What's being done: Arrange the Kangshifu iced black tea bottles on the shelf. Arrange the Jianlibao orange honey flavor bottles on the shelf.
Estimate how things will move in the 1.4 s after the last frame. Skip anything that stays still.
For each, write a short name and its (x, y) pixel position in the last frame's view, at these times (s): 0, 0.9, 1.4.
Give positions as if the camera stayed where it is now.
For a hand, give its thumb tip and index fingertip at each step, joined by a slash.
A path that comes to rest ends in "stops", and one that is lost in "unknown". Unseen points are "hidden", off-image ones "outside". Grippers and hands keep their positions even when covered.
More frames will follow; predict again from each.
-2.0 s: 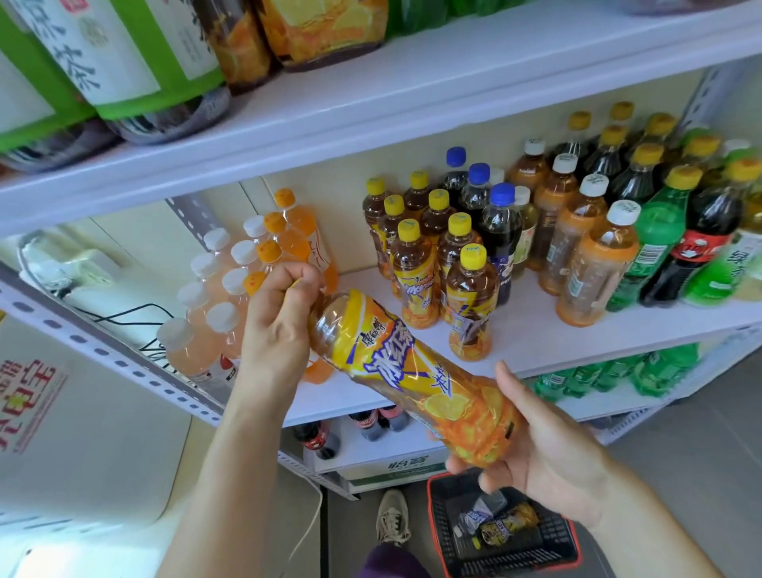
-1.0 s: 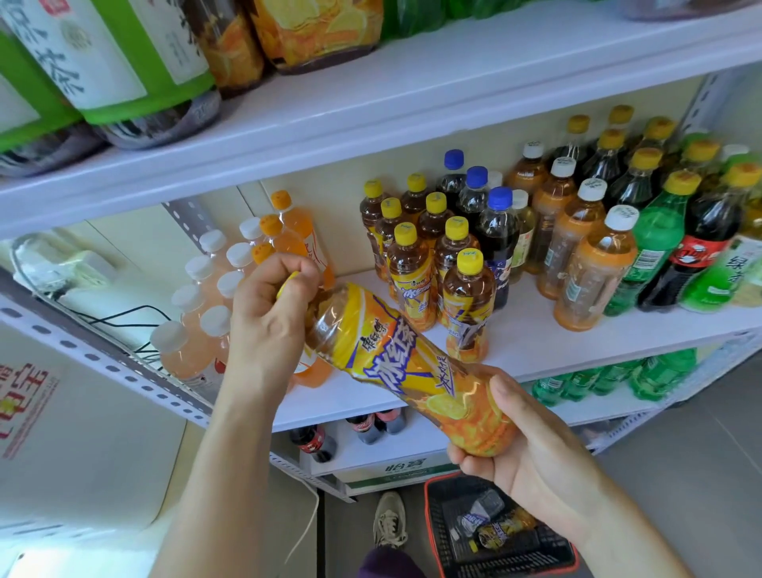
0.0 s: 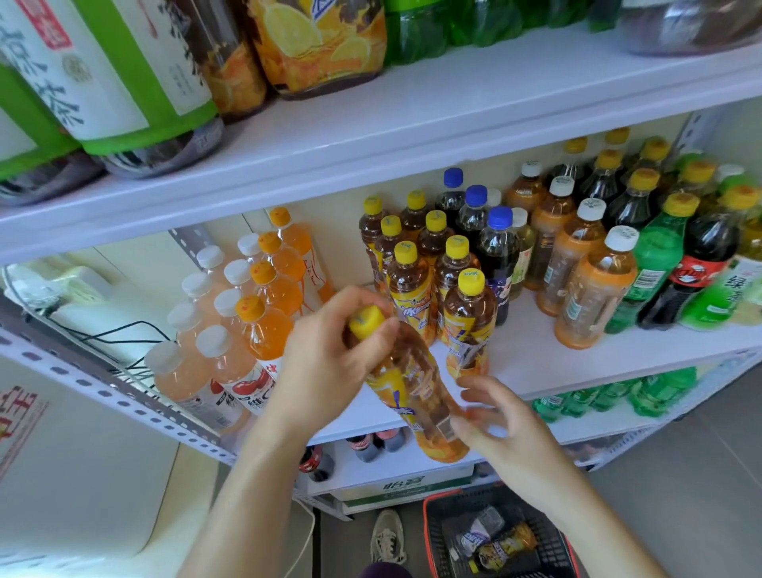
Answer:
iced black tea bottle with yellow cap: (408, 384) (418, 329) (415, 331)
orange Jianlibao bottle: (272, 343) (272, 343) (282, 365)
left hand: (396, 321)/(386, 320) (426, 296)/(407, 261) (281, 317)/(273, 298)
right hand: (447, 418)/(450, 383) (445, 325)/(464, 272) (472, 354)/(487, 314)

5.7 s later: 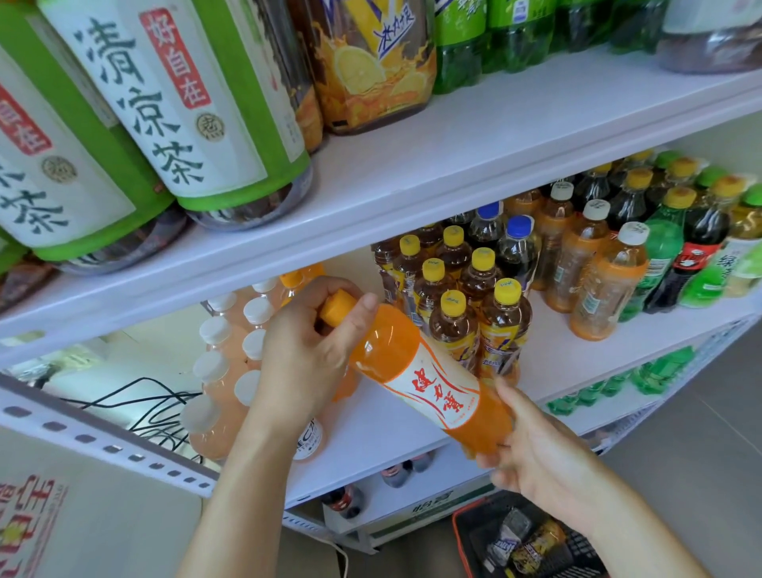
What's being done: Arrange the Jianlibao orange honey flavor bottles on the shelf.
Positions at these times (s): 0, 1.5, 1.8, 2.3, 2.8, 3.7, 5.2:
orange Jianlibao bottle: (333, 364) (333, 364) (332, 354) (345, 365) (431, 399) (511, 428) (502, 411)

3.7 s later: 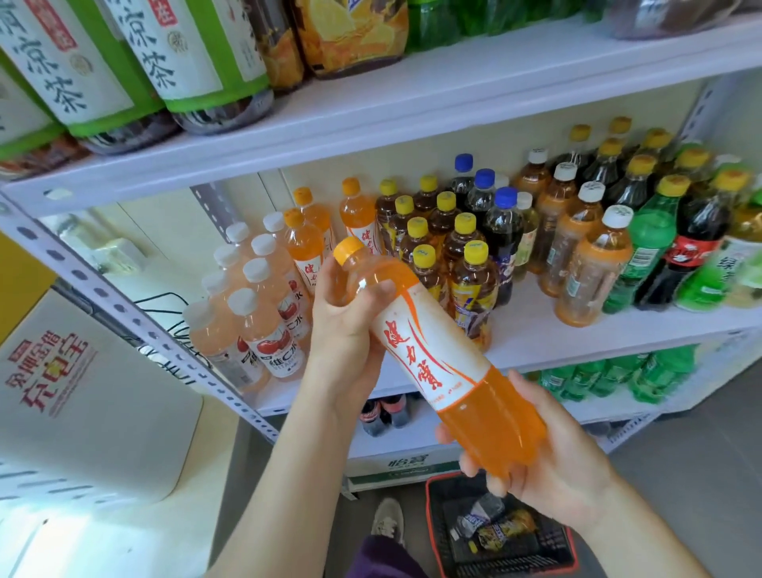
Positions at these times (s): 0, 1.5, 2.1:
orange Jianlibao bottle: (435, 358) (423, 337) (404, 334)
left hand: (397, 287)/(367, 246) (388, 257)/(382, 248) (364, 269)/(361, 256)
right hand: (505, 375)/(436, 394) (479, 382)/(451, 352) (480, 369)/(459, 339)

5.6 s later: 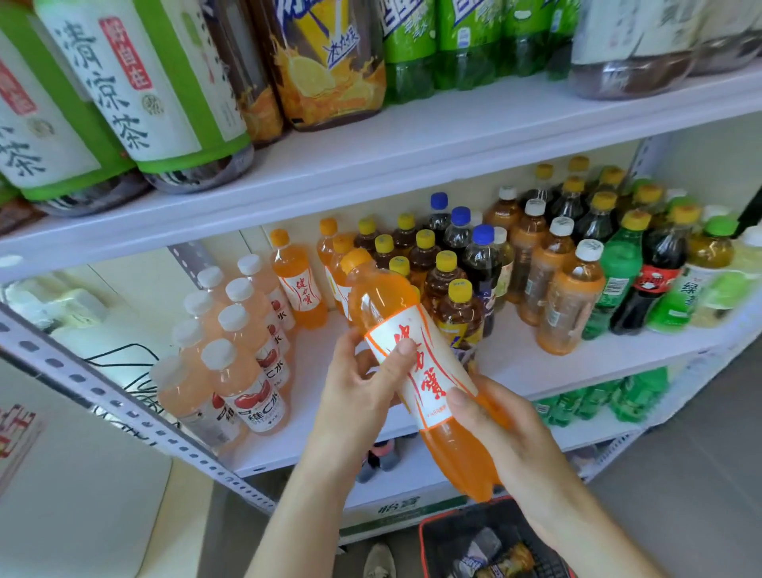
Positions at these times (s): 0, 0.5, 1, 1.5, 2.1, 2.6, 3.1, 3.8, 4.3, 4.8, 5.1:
orange Jianlibao bottle: (423, 369) (476, 365) (556, 333) (632, 362) (594, 361) (465, 340) (356, 329) (352, 298) (361, 298) (369, 292) (369, 292)
orange Jianlibao bottle: (298, 281) (298, 281) (298, 281) (298, 281) (298, 281) (298, 281) (298, 281) (298, 281) (298, 281) (305, 292) (308, 329)
left hand: (414, 347)/(392, 326) (472, 337)/(445, 313) (615, 387)/(533, 312) (594, 399)/(590, 385) (589, 443)/(563, 396) (411, 312)/(408, 300) (331, 298)/(320, 299) (355, 280)/(331, 280) (357, 264)/(334, 263) (305, 253)/(296, 252) (298, 283)/(287, 286)

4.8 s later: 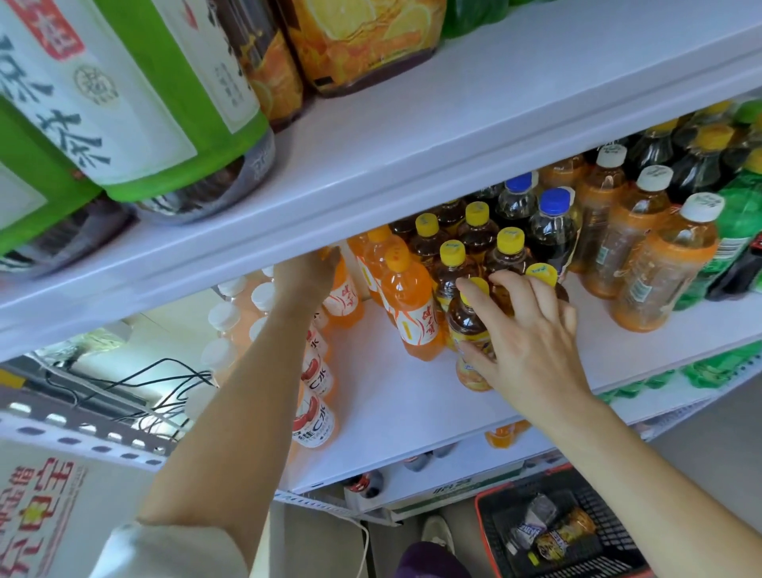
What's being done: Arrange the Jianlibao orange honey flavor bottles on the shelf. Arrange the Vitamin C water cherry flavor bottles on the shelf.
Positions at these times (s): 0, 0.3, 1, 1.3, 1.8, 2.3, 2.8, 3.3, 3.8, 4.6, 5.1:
orange Jianlibao bottle: (338, 290) (353, 341) (573, 431) (577, 411) (574, 411) (558, 411) (528, 426) (481, 421) (432, 379) (443, 346) (428, 323)
left hand: (333, 246)/(322, 245) (336, 291)/(324, 295) (475, 291)/(498, 305) (480, 280)/(486, 299) (464, 304)/(456, 343) (441, 308)/(438, 361) (420, 296)/(448, 330) (380, 313)/(385, 352) (416, 298)/(395, 313) (443, 277)/(410, 274) (306, 394)/(290, 373)
right hand: (467, 347)/(468, 285) (488, 343)/(506, 288) (695, 461)/(561, 444) (742, 512)/(624, 424) (744, 495)/(641, 411) (722, 511)/(659, 386) (589, 555)/(564, 418) (523, 508)/(539, 400) (533, 362)/(568, 288) (532, 326)/(569, 259) (502, 404)/(488, 381)

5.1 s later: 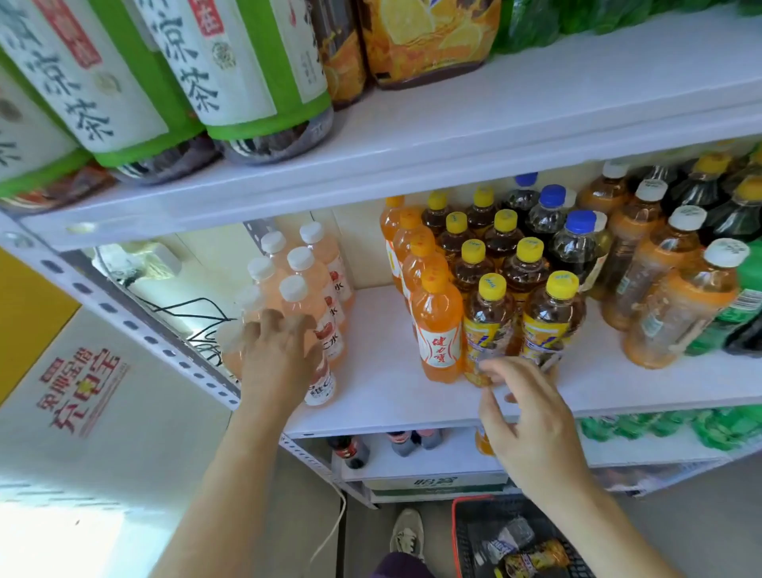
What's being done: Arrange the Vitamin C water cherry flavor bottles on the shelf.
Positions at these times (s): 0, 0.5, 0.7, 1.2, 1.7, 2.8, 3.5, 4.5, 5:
pink cherry Vitamin C water bottle: (307, 369) (431, 405) (474, 416) (435, 405) (376, 370) (378, 336) (381, 339) (377, 337) (344, 331)
left hand: (317, 348)/(307, 327) (368, 306)/(363, 330) (388, 318)/(394, 326) (345, 296)/(364, 315) (319, 274)/(331, 289) (319, 303)/(341, 292) (332, 280)/(343, 303) (313, 296)/(330, 313) (349, 290)/(340, 282)
right hand: (485, 389)/(477, 367) (498, 398)/(450, 407) (553, 394)/(483, 424) (521, 471)/(477, 379) (443, 472)/(451, 364) (480, 359)/(456, 338) (443, 369)/(463, 326) (463, 314)/(458, 345) (443, 340)/(447, 322)

